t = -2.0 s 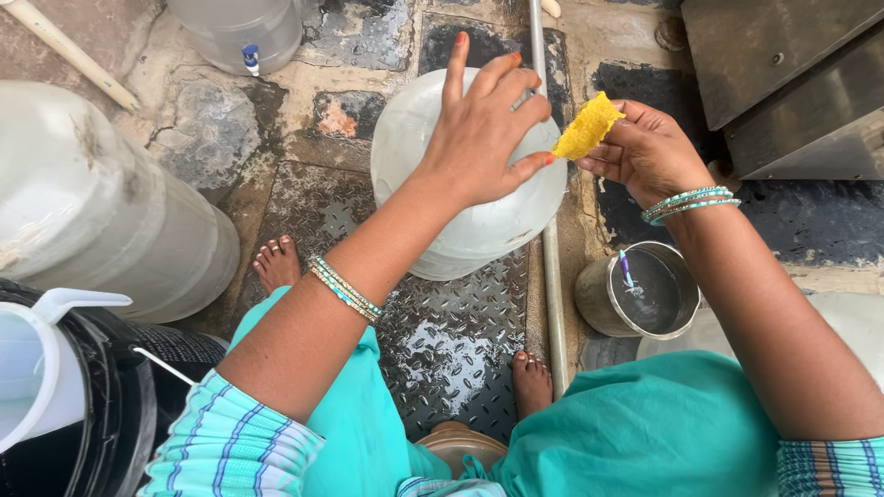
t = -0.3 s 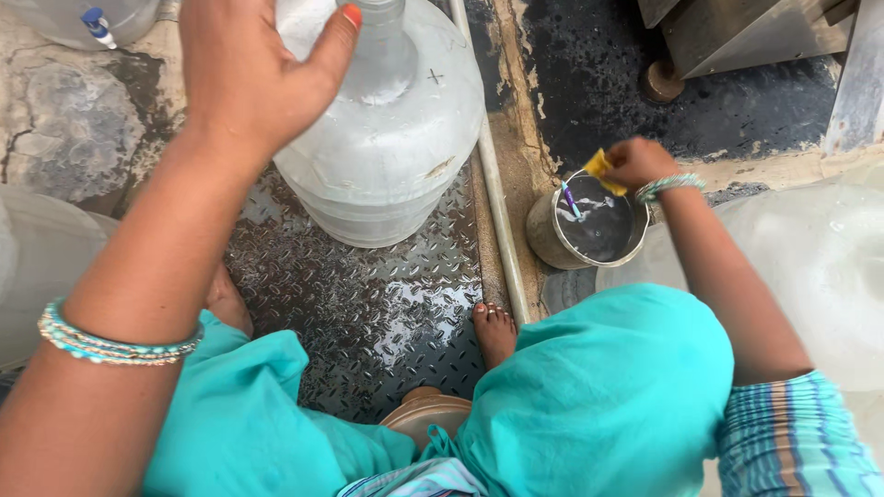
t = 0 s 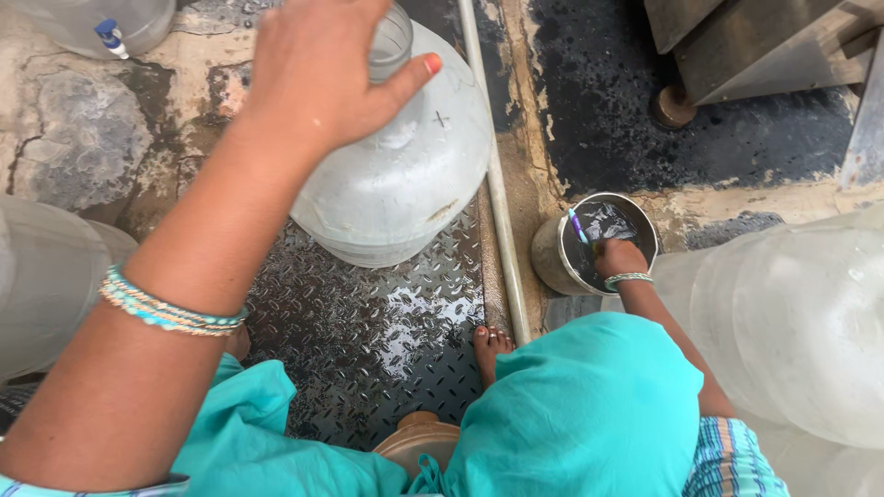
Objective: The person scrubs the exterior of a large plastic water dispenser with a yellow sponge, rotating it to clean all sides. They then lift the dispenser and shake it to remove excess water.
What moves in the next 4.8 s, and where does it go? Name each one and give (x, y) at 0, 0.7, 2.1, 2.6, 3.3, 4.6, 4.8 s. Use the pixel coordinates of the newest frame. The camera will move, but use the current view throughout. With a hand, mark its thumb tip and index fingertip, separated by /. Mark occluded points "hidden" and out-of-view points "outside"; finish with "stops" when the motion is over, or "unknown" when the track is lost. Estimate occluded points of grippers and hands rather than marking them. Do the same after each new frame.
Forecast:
large translucent plastic water jug: (391, 145) (336, 173) (279, 170) (294, 146) (280, 164) stops
yellow sponge: (578, 176) (407, 106) (368, 121) (356, 38) hidden (371, 125) (381, 138)
left hand: (428, 55)/outside (336, 82)/(311, 67) (211, 59)/(177, 34) (210, 34)/(190, 11) (194, 95)/(179, 65) (76, 107)/(60, 64) (54, 102)/(34, 62)
right hand: (602, 250)/(603, 246) (398, 169)/(393, 126) (362, 189)/(363, 136) (427, 74)/(377, 52) (436, 137)/(401, 142) (424, 179)/(384, 147) (406, 182)/(390, 145)

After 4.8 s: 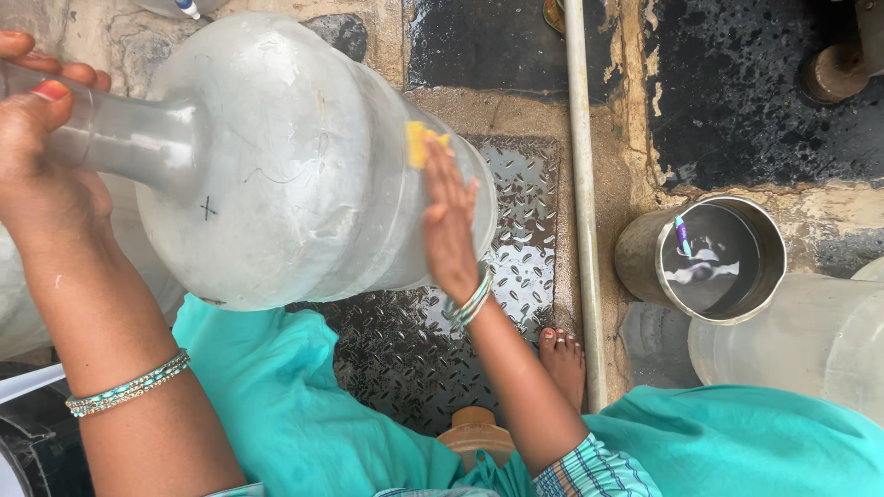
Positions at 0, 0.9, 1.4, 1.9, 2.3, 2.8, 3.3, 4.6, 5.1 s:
large translucent plastic water jug: (304, 168) (277, 179) (233, 177) (244, 183) (297, 212) (381, 213) (375, 198) (381, 163) (370, 162)
yellow sponge: (424, 144) (432, 126) (419, 113) (474, 142) (451, 156) (402, 186) (428, 152) (419, 134) (451, 134)
left hand: (57, 114)/(34, 66) (112, 65)/(84, 79) (76, 32)/(46, 37) (70, 62)/(57, 65) (82, 104)/(74, 129) (196, 104)/(186, 117) (201, 127)/(181, 136) (196, 119)/(185, 135) (175, 115)/(172, 141)
right hand: (448, 206)/(436, 146) (473, 219)/(450, 136) (471, 163)/(433, 95) (482, 169)/(485, 136) (583, 161)/(528, 173) (442, 267)/(458, 158) (466, 243)/(446, 149) (446, 240)/(436, 144) (467, 216)/(463, 136)

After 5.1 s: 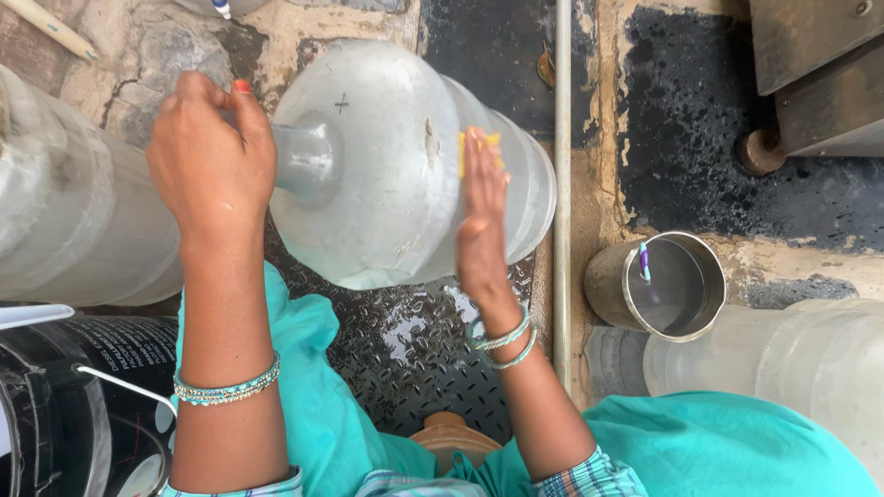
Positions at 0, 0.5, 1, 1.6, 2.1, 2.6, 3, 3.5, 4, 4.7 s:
large translucent plastic water jug: (401, 166) (420, 161) (405, 154) (377, 168) (377, 166) (378, 170) (380, 173) (391, 149) (407, 153) (405, 151)
yellow sponge: (477, 152) (551, 186) (539, 187) (431, 109) (375, 212) (417, 216) (482, 94) (503, 158) (477, 147) (502, 183)
left hand: (234, 93)/(221, 117) (319, 118)/(306, 76) (299, 102)/(289, 110) (340, 128)/(319, 120) (324, 132)/(303, 122) (310, 132)/(291, 123) (304, 139)/(290, 130) (279, 124)/(269, 122) (273, 134)/(263, 126) (270, 124)/(258, 122)
right hand: (487, 223)/(481, 158) (572, 192)/(555, 166) (558, 193)/(541, 161) (407, 178)/(420, 105) (312, 312)/(361, 194) (348, 286)/(394, 197) (545, 102)/(490, 84) (510, 213)/(520, 166) (508, 209)/(494, 147) (480, 232)/(494, 182)

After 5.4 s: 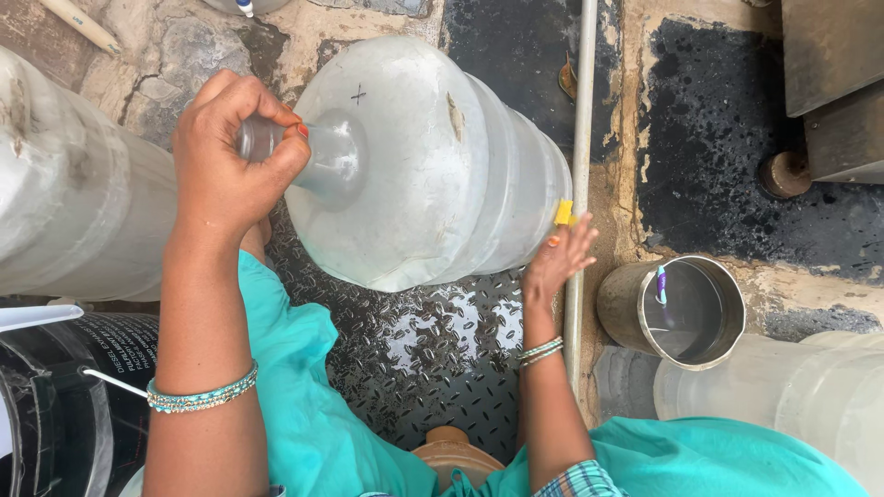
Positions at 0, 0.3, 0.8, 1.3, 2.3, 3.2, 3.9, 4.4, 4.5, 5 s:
large translucent plastic water jug: (418, 166) (421, 158) (417, 153) (414, 149) (410, 160) (404, 170) (399, 170) (414, 188) (418, 168) (398, 185)
yellow sponge: (565, 213) (474, 210) (530, 205) hidden hidden (483, 107) (462, 207) (463, 97) (437, 153) (422, 267)
left hand: (293, 138)/(280, 136) (293, 135)/(282, 129) (285, 128)/(271, 125) (277, 127)/(265, 123) (274, 129)/(263, 129) (326, 140)/(287, 117) (312, 118)/(283, 111) (373, 126)/(343, 114) (367, 115)/(338, 105) (306, 124)/(277, 115)
right hand: (554, 230)/(572, 195) (445, 311)/(473, 221) (517, 255)/(540, 210) (592, 226)/(554, 205) (574, 241)/(543, 233) (479, 184)/(486, 86) (401, 288)/(447, 203) (393, 176)/(429, 99) (354, 259)/(398, 163) (368, 330)/(405, 255)

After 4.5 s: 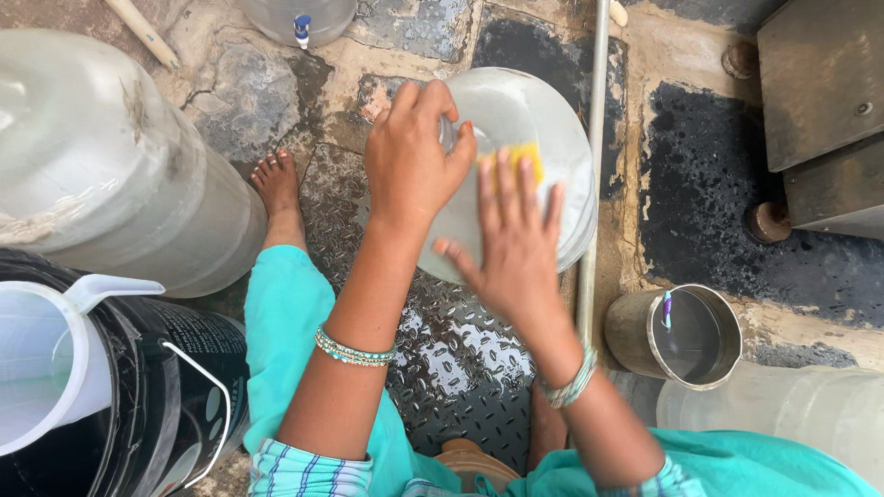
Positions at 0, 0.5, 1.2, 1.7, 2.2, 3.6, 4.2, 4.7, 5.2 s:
large translucent plastic water jug: (500, 173) (477, 186) (468, 182) (469, 174) (466, 167) (457, 186) (471, 179) (474, 183) (484, 185)
yellow sponge: (514, 163) (482, 259) (572, 205) (594, 215) (569, 198) (493, 200) (518, 214) (553, 212) (583, 210)
left hand: (464, 128)/(445, 118) (410, 131)/(390, 122) (379, 138)/(356, 131) (361, 129)/(342, 126) (351, 116)/(334, 110) (331, 127)/(312, 127) (356, 118)/(334, 119) (363, 123)/(343, 124) (398, 132)/(356, 119)
right hand: (434, 245)/(479, 169) (429, 313)/(470, 248) (572, 241)/(567, 198) (610, 219)/(594, 199) (560, 225)/(571, 197) (471, 277)/(490, 209) (492, 281)/(517, 228) (616, 270)/(570, 260) (595, 239)/(573, 203)

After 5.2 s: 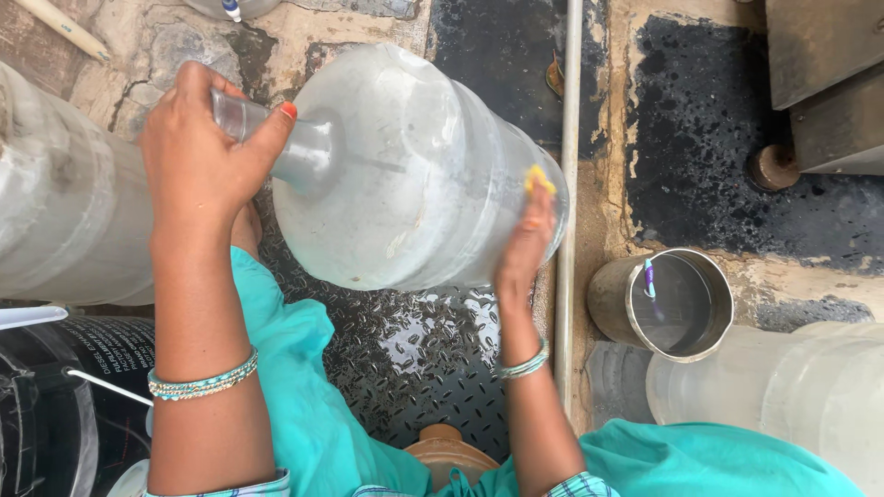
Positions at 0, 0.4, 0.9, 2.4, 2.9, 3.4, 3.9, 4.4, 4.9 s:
large translucent plastic water jug: (405, 168) (395, 180) (387, 200) (374, 191) (388, 183) (407, 178) (414, 158) (416, 157) (409, 172)
yellow sponge: (539, 181) (552, 181) (434, 182) (370, 166) (473, 190) (533, 166) (447, 199) (518, 207) (571, 213)
left hand: (283, 118)/(228, 109) (276, 116)/(228, 102) (277, 136)/(236, 119) (307, 125)/(269, 113) (298, 120)/(261, 110) (288, 126)/(254, 115) (259, 114)/(233, 111) (258, 113)/(234, 110) (249, 113)/(226, 110)
right hand: (549, 217)/(531, 172) (547, 199)/(555, 169) (420, 247)/(427, 151) (314, 261)/(342, 184) (414, 274)/(458, 200) (527, 220)/(531, 172) (411, 280)/(455, 203) (617, 210)/(550, 202) (567, 225)/(579, 201)

